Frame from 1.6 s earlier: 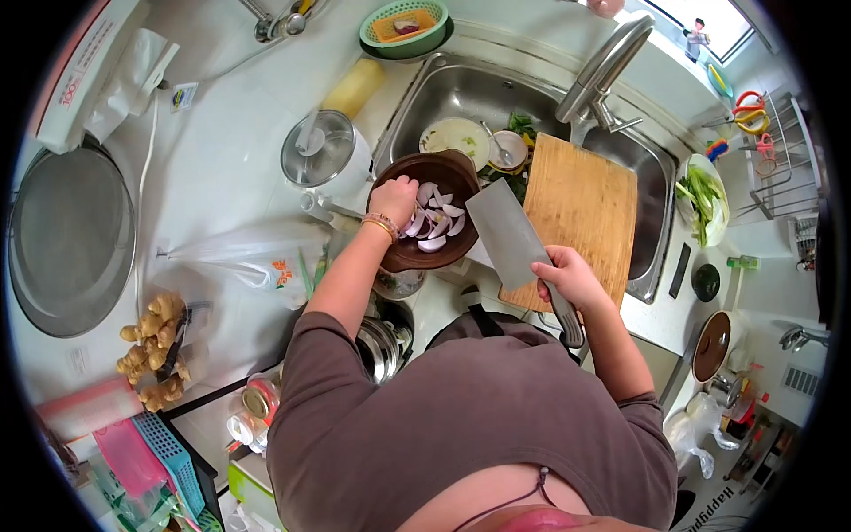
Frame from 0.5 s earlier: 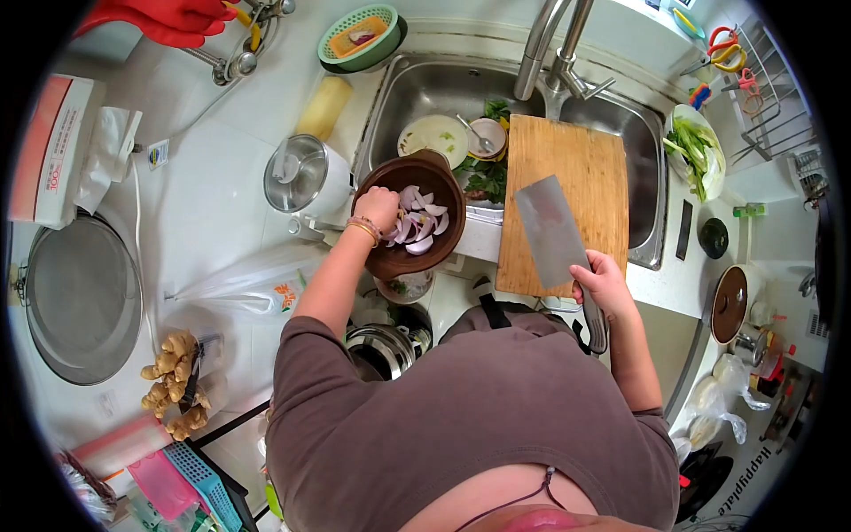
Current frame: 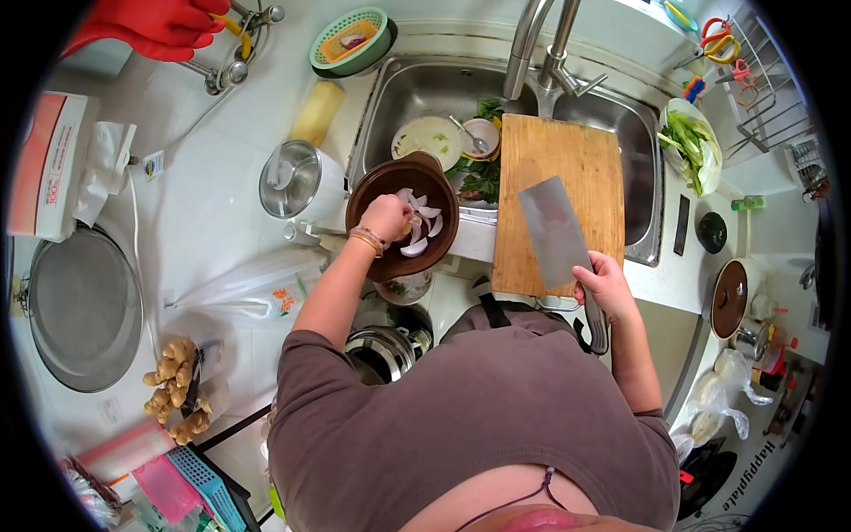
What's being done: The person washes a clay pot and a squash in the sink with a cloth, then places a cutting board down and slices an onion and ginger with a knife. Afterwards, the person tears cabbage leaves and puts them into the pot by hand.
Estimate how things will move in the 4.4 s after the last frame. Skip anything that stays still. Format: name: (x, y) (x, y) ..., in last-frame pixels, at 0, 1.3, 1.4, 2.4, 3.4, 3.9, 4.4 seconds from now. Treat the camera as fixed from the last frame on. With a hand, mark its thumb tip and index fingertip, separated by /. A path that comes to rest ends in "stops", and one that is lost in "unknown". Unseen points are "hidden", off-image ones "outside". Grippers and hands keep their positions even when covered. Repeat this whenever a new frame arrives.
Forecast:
steel cleaver: (561, 247) (583, 225) (582, 222) (567, 159) stops
pale napa cabbage leaf: (707, 150) (733, 161) (737, 157) (747, 243) (531, 194) (497, 134) (478, 122)
curved steel faucet spout: (535, 27) (535, 27) (535, 27) (535, 27) (535, 27) (535, 27) outside
left hand: (408, 216)/(404, 211) (601, 254)/(605, 235) (606, 276)/(618, 260) (592, 210)/(602, 190) (531, 201)/(543, 201) (496, 118)/(529, 127) (479, 116)/(498, 118)
right hand: (573, 267)/(574, 270) (703, 175)/(726, 164) (708, 179)/(726, 169) (721, 287)/(736, 277) (560, 262)/(560, 224) (590, 116)/(592, 100) (463, 49)/(472, 46)

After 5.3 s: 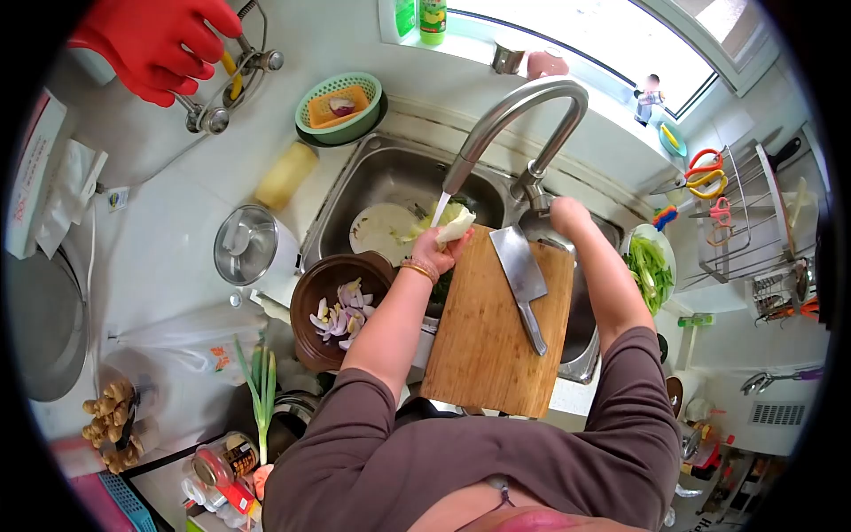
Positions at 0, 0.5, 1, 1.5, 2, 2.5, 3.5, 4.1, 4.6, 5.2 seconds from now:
pale napa cabbage leaf: (453, 223) (470, 234) (552, 242) (559, 308) (537, 327) (531, 327) (503, 344) (495, 330) (498, 339) (514, 361)
left hand: (448, 222)/(462, 219) (492, 250)/(492, 241) (519, 276)/(490, 228) (554, 298)/(566, 288) (572, 310)/(567, 296) (563, 296)/(563, 289) (507, 316)/(513, 308) (322, 294)/(317, 282) (430, 316)/(426, 302) (530, 338)/(528, 322)
right hand: (557, 220)/(556, 218) (506, 257)/(500, 255) (586, 255)/(586, 234) (598, 325)/(599, 309) (575, 302)/(584, 293) (586, 272)/(571, 275) (522, 296)/(513, 294) (366, 294)/(365, 282) (511, 312)/(510, 281) (519, 317)/(529, 310)

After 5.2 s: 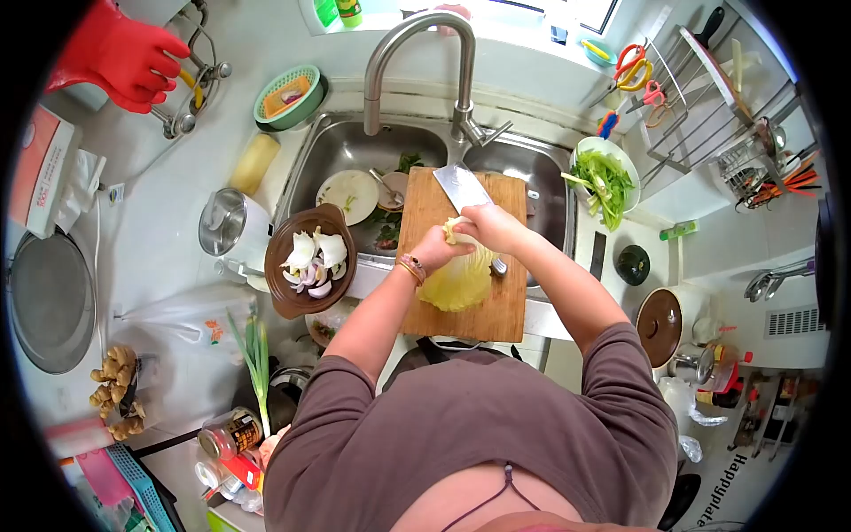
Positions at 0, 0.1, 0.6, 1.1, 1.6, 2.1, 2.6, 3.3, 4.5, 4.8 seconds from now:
pale napa cabbage leaf: (460, 273) (469, 265) (482, 252) (457, 257) (479, 246) (487, 242) (470, 240) (468, 242) (301, 267) (301, 266)
left hand: (475, 250)/(472, 237) (484, 241)/(483, 228) (492, 225)/(492, 219) (461, 255)/(460, 225) (481, 231)/(482, 227) (476, 252)/(484, 234) (461, 225)/(461, 220) (471, 237)/(467, 237) (309, 278)/(301, 276) (299, 270)/(302, 256)
right hand: (457, 230)/(469, 224) (464, 219)/(480, 219) (539, 189)/(525, 196) (459, 225)/(472, 213) (486, 199)/(478, 206) (493, 218)/(487, 214) (461, 229)/(471, 209) (514, 230)/(517, 216) (321, 251)/(317, 237) (321, 264)/(316, 241)

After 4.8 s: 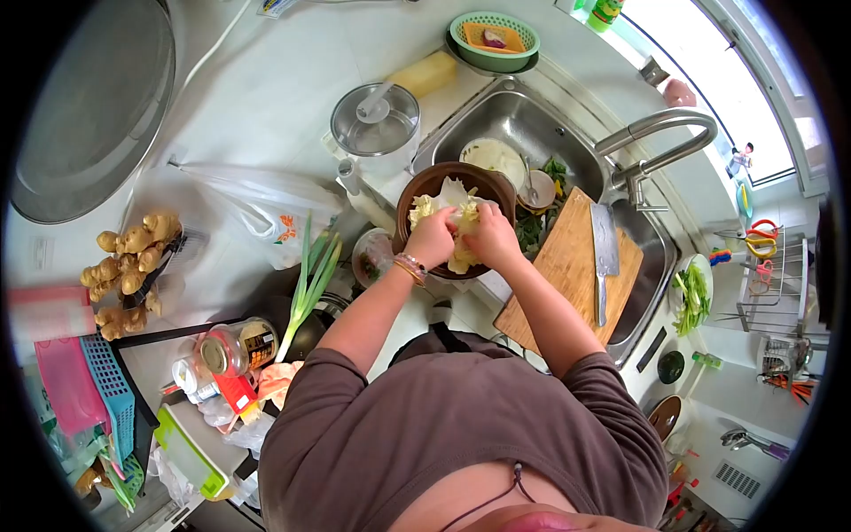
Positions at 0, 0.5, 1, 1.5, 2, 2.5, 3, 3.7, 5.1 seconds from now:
pale napa cabbage leaf: (459, 225) (460, 217) (461, 226) (456, 230) (452, 224) (461, 221) (480, 224) (476, 226) (533, 256)
left hand: (448, 226)/(454, 211) (456, 230)/(463, 215) (456, 222)/(458, 210) (438, 215)/(436, 211) (429, 181)/(431, 171) (439, 190)/(442, 175) (455, 204)/(461, 192) (458, 191)/(455, 188) (508, 241)/(520, 214)
right hand: (473, 233)/(480, 206) (464, 235)/(485, 217) (499, 218)/(497, 200) (442, 193)/(432, 189) (457, 195)/(460, 183) (453, 181)/(459, 171) (534, 229)/(534, 225) (499, 243)/(504, 237) (700, 325)/(702, 327)

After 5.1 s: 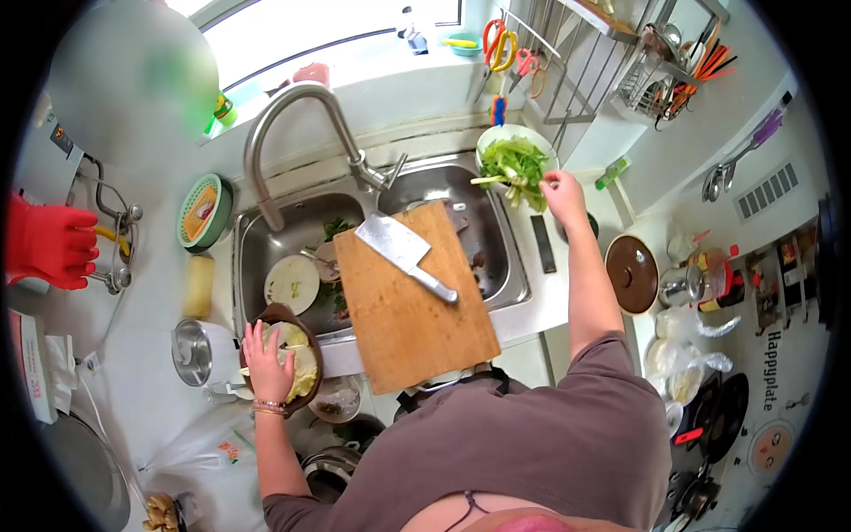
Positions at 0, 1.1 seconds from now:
pale napa cabbage leaf: (293, 359) (368, 327)
left hand: (295, 353)/(280, 331) (525, 183)/(501, 179)
right hand: (539, 184)/(546, 180) (521, 201)/(520, 172)

